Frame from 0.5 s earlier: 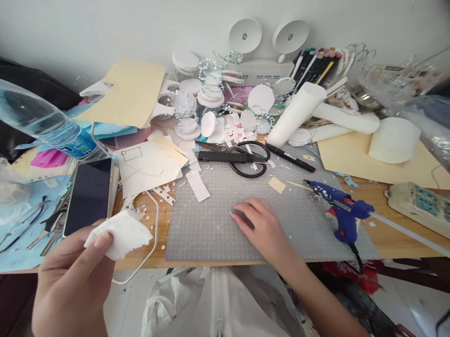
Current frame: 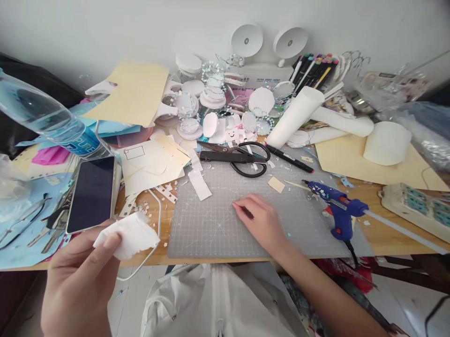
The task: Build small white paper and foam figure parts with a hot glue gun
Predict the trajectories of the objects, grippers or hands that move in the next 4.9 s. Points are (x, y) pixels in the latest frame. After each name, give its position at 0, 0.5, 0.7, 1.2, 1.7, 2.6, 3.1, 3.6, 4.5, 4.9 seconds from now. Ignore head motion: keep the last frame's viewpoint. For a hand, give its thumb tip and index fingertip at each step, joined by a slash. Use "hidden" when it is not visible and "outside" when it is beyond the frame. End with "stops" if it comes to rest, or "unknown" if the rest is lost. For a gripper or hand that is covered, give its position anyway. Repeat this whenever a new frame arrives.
white paper piece with yellow patch: (129, 236) (213, 212) (226, 206) (229, 217) (222, 208) (225, 206) stops
blue hot glue gun: (340, 204) (340, 204) (340, 204) (340, 203) (365, 213) (279, 211) (277, 211) (277, 209) (282, 199) (329, 201)
left hand: (118, 231)/(110, 228) (200, 218)/(210, 215) (213, 212)/(225, 207) (229, 234)/(231, 218) (225, 233)/(232, 215) (230, 232)/(235, 213) (230, 232)/(234, 213) (229, 232)/(234, 213) (229, 233)/(235, 214) (220, 228)/(229, 210)
right hand: (238, 204)/(235, 212) (275, 213)/(278, 227) (288, 238)/(285, 229) (320, 218)/(342, 212) (327, 218)/(342, 232) (282, 219)/(289, 223) (279, 217)/(285, 215) (279, 214)/(281, 213) (277, 204)/(284, 208) (312, 208)/(322, 207)

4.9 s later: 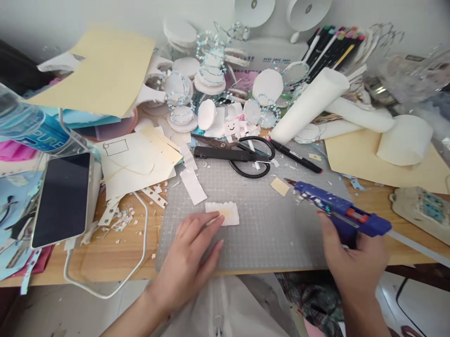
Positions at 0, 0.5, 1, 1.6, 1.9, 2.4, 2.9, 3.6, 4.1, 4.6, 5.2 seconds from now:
white paper piece with yellow patch: (222, 213) (223, 214) (228, 246) (222, 240) (224, 247) (225, 244) (230, 249) (230, 250) (227, 242) (227, 233) (232, 239)
left hand: (216, 241)/(227, 220) (216, 217)/(224, 204) (244, 253)/(237, 243) (232, 239)/(231, 239) (233, 243)/(235, 245) (239, 246)/(236, 253) (244, 259)/(237, 263) (243, 258)/(239, 265) (237, 248)/(232, 249) (233, 244)/(229, 254) (241, 251)/(237, 260)
right hand: (319, 216)/(331, 215) (327, 224)/(345, 224) (300, 282)/(306, 279) (234, 238)/(236, 243) (243, 230)/(239, 240) (241, 239)/(248, 258) (241, 259)/(246, 276) (245, 259)/(238, 268) (244, 248)/(244, 267) (244, 255)/(236, 272) (239, 262)/(232, 266)

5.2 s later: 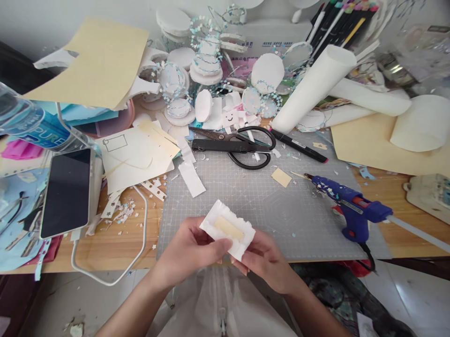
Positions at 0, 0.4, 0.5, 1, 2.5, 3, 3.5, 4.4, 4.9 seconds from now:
white paper piece with yellow patch: (228, 229) (222, 222) (221, 222) (220, 226) (220, 227) (221, 226) (221, 226) (226, 230) (234, 221)
left hand: (236, 241)/(232, 250) (232, 236)/(229, 243) (233, 236)/(228, 244) (230, 237)/(224, 251) (229, 237)/(220, 254) (230, 237)/(223, 259) (217, 230)/(217, 258) (228, 239)/(235, 262) (233, 240)/(238, 261)
right hand: (235, 252)/(227, 256) (234, 241)/(227, 248) (233, 239)/(227, 248) (233, 250)/(222, 253) (232, 248)/(216, 233) (230, 249)/(215, 234) (229, 250)/(216, 237) (228, 242)/(230, 243) (234, 235)/(229, 238)

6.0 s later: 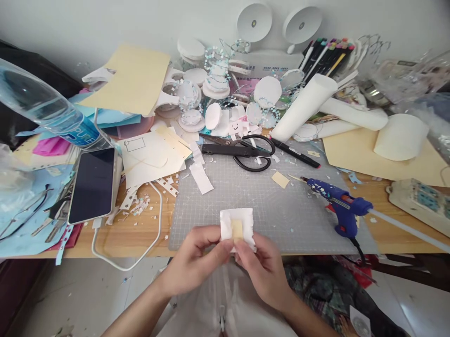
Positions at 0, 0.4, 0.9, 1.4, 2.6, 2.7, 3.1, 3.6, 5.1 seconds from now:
white paper piece with yellow patch: (237, 228) (245, 235) (240, 238) (233, 240) (242, 224) (240, 223) (237, 218) stops
blue hot glue gun: (342, 203) (342, 203) (342, 203) (342, 203) (342, 203) (342, 203) (342, 203) (343, 203) (271, 206)
left hand: (238, 238)/(236, 263) (232, 245)/(235, 256) (226, 230)/(226, 235) (228, 223)/(224, 232) (230, 233)/(232, 226) (225, 238)/(232, 224) (227, 240)/(234, 225) (232, 243)/(234, 223) (228, 238)/(235, 224)
right hand: (237, 241)/(231, 259) (241, 240)/(239, 245) (242, 241)/(242, 236) (240, 244)/(236, 244) (239, 215)/(238, 220) (235, 213)/(234, 218) (254, 209)/(250, 204) (331, 219)/(349, 211) (272, 214)/(278, 213)

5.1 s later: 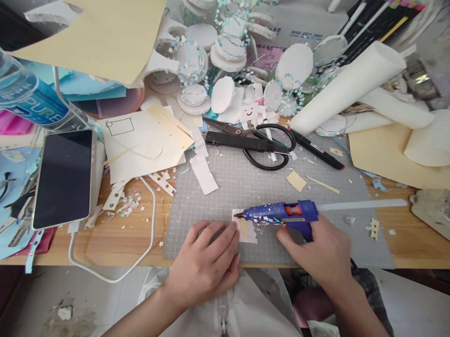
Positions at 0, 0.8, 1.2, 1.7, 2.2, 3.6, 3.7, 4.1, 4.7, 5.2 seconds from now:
white paper piece with yellow patch: (244, 227) (245, 227) (245, 227) (245, 227) (245, 227) (249, 244) (249, 249) (251, 246) (241, 178) (238, 199)
blue hot glue gun: (287, 214) (286, 214) (289, 215) (294, 216) (301, 218) (363, 210) stops
left hand: (235, 252)/(243, 235) (233, 250)/(243, 235) (232, 249)/(243, 235) (233, 249)/(243, 235) (232, 249)/(243, 235) (243, 261)/(245, 254) (241, 262)/(244, 260) (236, 275)/(246, 264) (232, 175)/(232, 186) (233, 187)/(228, 200)
right hand: (285, 223)/(293, 222) (290, 221)/(295, 224) (293, 222)/(298, 224) (299, 222)/(305, 229) (304, 222)/(307, 221) (359, 238)/(379, 233) unknown

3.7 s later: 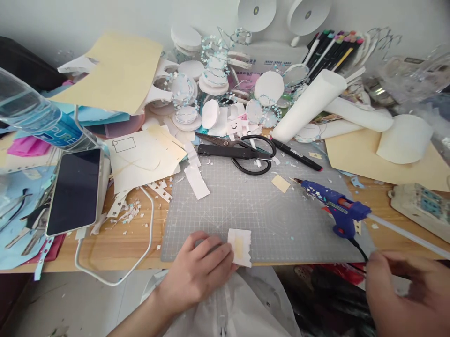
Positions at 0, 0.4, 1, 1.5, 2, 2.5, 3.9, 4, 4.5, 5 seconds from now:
white paper piece with yellow patch: (239, 247) (236, 239) (225, 182) (223, 200) (212, 213) (216, 213) stops
left hand: (232, 259)/(235, 257) (221, 264)/(231, 255) (216, 178)/(218, 189) (218, 189)/(215, 201) (215, 198)/(208, 209) (220, 198)/(212, 208) (218, 205)/(216, 210) (218, 206)/(216, 212) (218, 208)/(219, 213) (219, 211)/(222, 210)

